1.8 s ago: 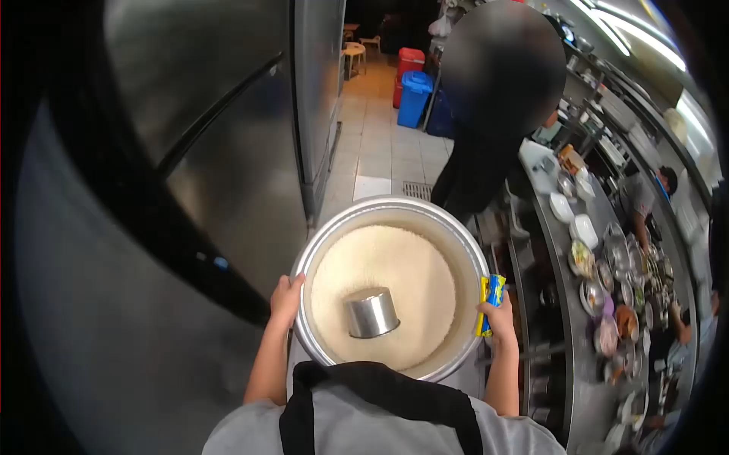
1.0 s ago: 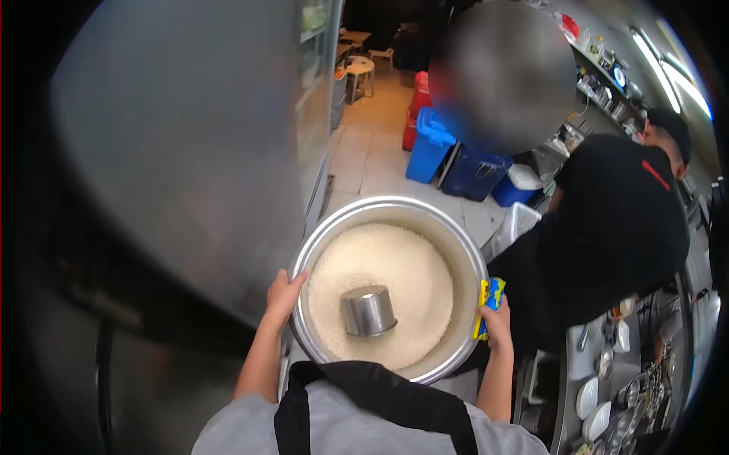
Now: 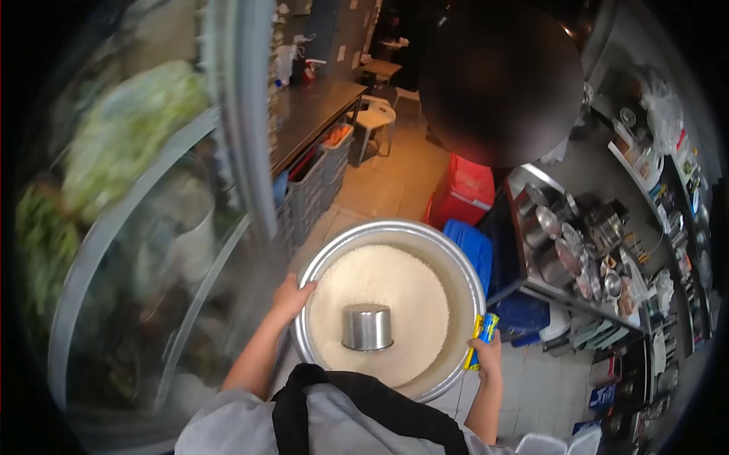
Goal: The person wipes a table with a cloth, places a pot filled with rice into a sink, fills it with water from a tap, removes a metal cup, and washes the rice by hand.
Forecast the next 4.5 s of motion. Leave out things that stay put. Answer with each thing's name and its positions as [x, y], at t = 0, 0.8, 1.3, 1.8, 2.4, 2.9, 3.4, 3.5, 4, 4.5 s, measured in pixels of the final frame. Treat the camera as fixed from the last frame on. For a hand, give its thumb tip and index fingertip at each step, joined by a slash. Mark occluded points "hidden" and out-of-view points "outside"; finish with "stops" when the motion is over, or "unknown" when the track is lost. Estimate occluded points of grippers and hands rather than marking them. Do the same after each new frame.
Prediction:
large metal pot of rice: [390, 312] [360, 170] [326, 132] [297, 108] [290, 102] stops
blue and yellow snack packets: [482, 340] [420, 144] [371, 107] [348, 84] [365, 115] [374, 122] [385, 113] [383, 111] [382, 103] [381, 101]
blue wiping cloth: hidden [268, 183] [268, 183] [268, 183] [313, 154] [343, 137] [342, 86] [335, 98] [300, 93] [316, 79]
left hand: [313, 283]/[297, 281] [323, 132]/[312, 141] [300, 100]/[293, 108] [284, 87]/[277, 92] [247, 204]/[244, 205] [341, 138]/[333, 146] [345, 91]/[339, 88] [340, 100]/[335, 96] [298, 91]/[294, 89] [321, 77]/[316, 76]
right hand: [470, 342]/[482, 328] [416, 145]/[419, 139] [367, 107]/[365, 109] [346, 81]/[343, 84] [363, 112]/[363, 116] [370, 119]/[370, 123] [383, 110]/[382, 114] [381, 108]/[380, 112] [380, 100]/[380, 105] [379, 99]/[379, 102]

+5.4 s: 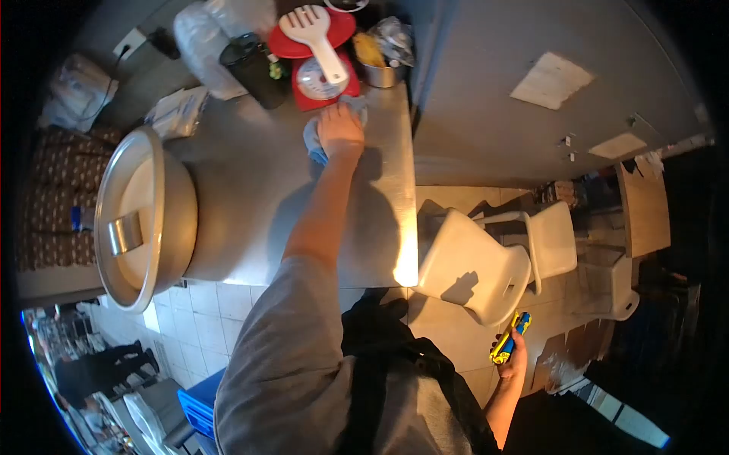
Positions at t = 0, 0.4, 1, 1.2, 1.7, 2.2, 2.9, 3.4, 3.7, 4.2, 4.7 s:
blue and yellow snack packets: [510, 338] [516, 342] [563, 313] [588, 292] [639, 283] [666, 219] [680, 231] [689, 175] [684, 152] [677, 147] [669, 142]
blue wiping cloth: [333, 129] [370, 224] [405, 253] [430, 268] [526, 246] [569, 267] [608, 261] [659, 184] [653, 168] [683, 192] [662, 199]
left hand: [355, 113]/[343, 104] [390, 234]/[389, 211] [424, 250]/[419, 236] [467, 267]/[458, 260] [545, 242]/[534, 244] [590, 252]/[579, 263] [617, 250]/[617, 234] [659, 160]/[649, 157] [650, 146]/[644, 145] [681, 170]/[676, 170] [659, 175]/[656, 176]
right hand: [514, 330]/[507, 329] [522, 334]/[513, 334] [570, 306]/[561, 307] [602, 284]/[587, 285] [649, 285]/[640, 277] [669, 222]/[673, 219] [681, 238]/[689, 231] [687, 182]/[695, 175] [681, 156]/[689, 150] [674, 139]/[677, 132] [671, 175]/[670, 165]

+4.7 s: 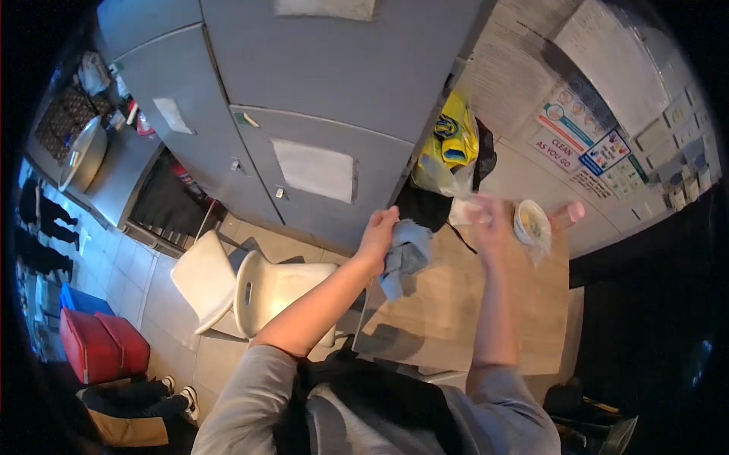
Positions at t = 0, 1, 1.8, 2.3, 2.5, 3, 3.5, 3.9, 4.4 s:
large metal pot of rice: [84, 155] [84, 155] [84, 155] [84, 155] [84, 155] [84, 155] [85, 160] [82, 166] [101, 179]
blue wiping cloth: [404, 256] [132, 322] [104, 253] [129, 228] [125, 230] hidden hidden hidden hidden
left hand: [395, 206]/[402, 213] [166, 355]/[168, 353] [99, 333]/[101, 335] [112, 346]/[115, 350] [90, 314]/[92, 317] [59, 186]/[63, 186] [75, 147]/[79, 148] [86, 132]/[92, 134] [108, 147]/[112, 144]
right hand: [463, 212]/[472, 195] [127, 295]/[137, 296] [104, 258]/[105, 255] [132, 214]/[138, 212] [126, 218]/[132, 216] [75, 186]/[76, 181] [74, 175]/[79, 169] [64, 187]/[69, 186] [84, 209]/[85, 217]

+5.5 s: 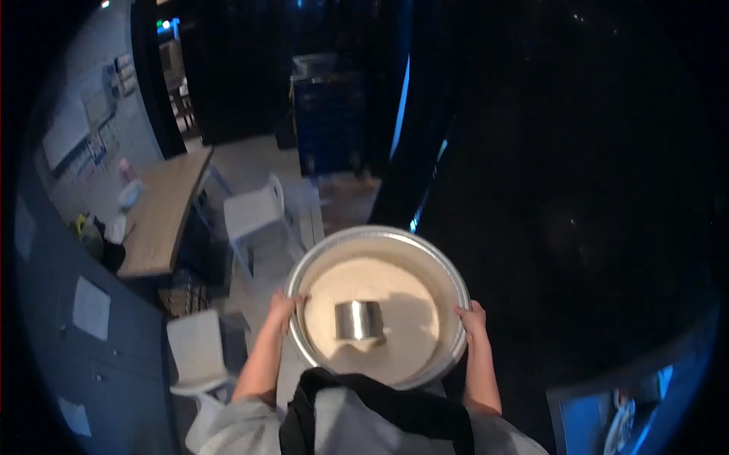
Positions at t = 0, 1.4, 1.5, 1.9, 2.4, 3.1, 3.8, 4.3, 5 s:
large metal pot of rice: [377, 308] [378, 192] [381, 192] [406, 211] [415, 217] [436, 225] [458, 219] [491, 241] [506, 241]
left hand: [303, 294]/[293, 290] [332, 177]/[325, 181] [341, 175]/[335, 177] [393, 176]/[390, 177] [408, 186]/[410, 187] [441, 197]/[440, 199] [463, 194]/[463, 197] [485, 211]/[484, 212] [496, 214]/[490, 214]
right hand: [455, 304]/[461, 299] [424, 189]/[429, 190] [426, 196]/[432, 198] [433, 242]/[436, 249] [432, 242]/[435, 251] [440, 243]/[436, 252] [461, 239]/[462, 245] [505, 266]/[507, 274] [527, 261]/[528, 265]

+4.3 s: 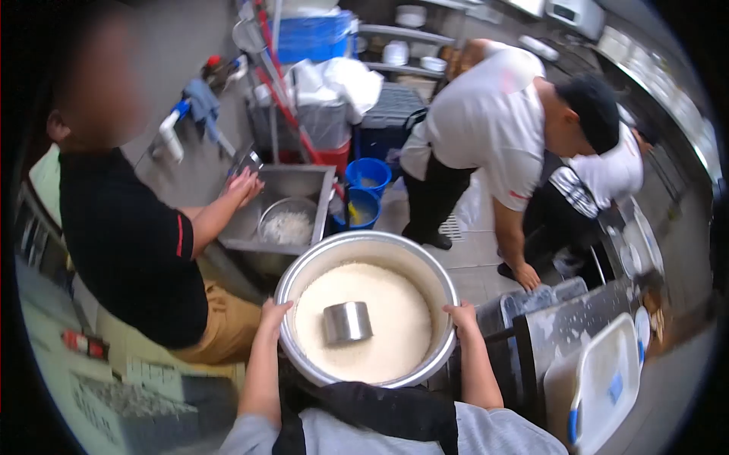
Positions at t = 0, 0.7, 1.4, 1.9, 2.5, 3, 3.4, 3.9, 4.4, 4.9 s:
large metal pot of rice: [367, 311] [351, 263] [322, 225] [298, 211] [292, 212] [285, 216] [290, 221] [288, 218] [283, 212] [279, 210]
metal tap handle: hidden [240, 166] [240, 166] [240, 166] [240, 166] [224, 178] [240, 186] stops
left hand: [290, 301]/[285, 298] [286, 263]/[273, 269] [249, 234]/[256, 240] [227, 228]/[228, 237] [227, 220]/[229, 223] [236, 182]/[238, 184] [245, 196]/[250, 194] [248, 215]/[250, 217] [238, 200]/[247, 203] [231, 206]/[226, 208]
right hand: [444, 308]/[450, 303] [421, 246]/[423, 244] [382, 202]/[383, 213] [352, 184]/[357, 197] [351, 191]/[355, 205] [336, 195]/[346, 207] [338, 203]/[350, 210] [339, 204]/[351, 210] [340, 204]/[352, 211] [339, 208]/[350, 217]

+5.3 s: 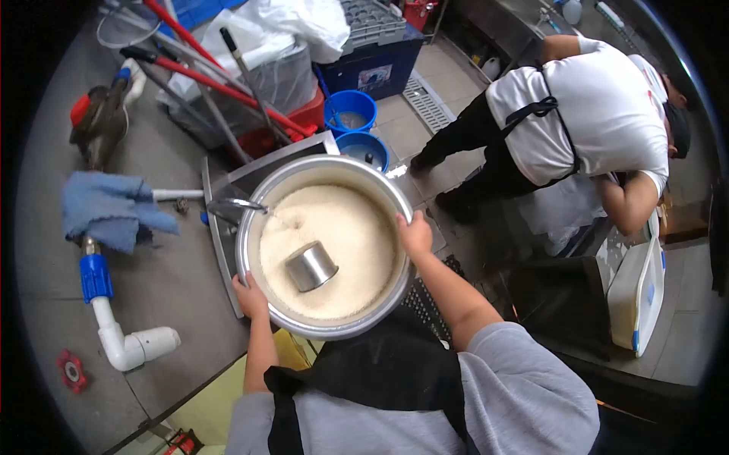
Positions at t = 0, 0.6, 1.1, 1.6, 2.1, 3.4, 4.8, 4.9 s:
left hand: [247, 273]/[236, 276] [249, 282]/[242, 290] [251, 281]/[243, 288] [253, 280]/[246, 287] [253, 281]/[246, 289] stops

